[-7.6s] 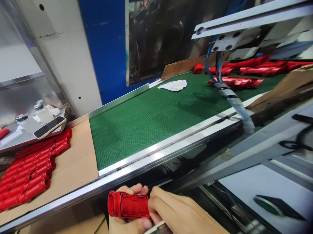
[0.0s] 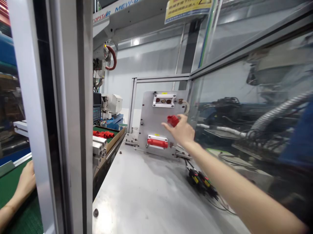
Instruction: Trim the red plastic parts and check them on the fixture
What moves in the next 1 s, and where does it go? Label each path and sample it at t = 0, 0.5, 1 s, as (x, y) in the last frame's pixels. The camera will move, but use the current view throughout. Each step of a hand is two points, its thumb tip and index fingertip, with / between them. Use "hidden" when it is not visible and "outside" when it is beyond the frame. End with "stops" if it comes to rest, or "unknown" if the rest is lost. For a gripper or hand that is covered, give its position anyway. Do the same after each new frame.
red plastic housing: (173, 120) (161, 99) (162, 99)
right hand: (165, 123)/(170, 119) (157, 102)/(157, 95) (151, 97)/(158, 91)

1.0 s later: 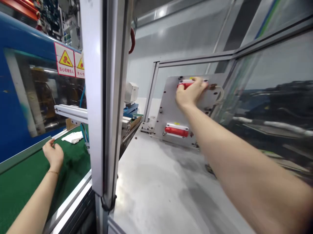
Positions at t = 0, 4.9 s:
right hand: (178, 83)/(187, 76) (29, 158)/(48, 130)

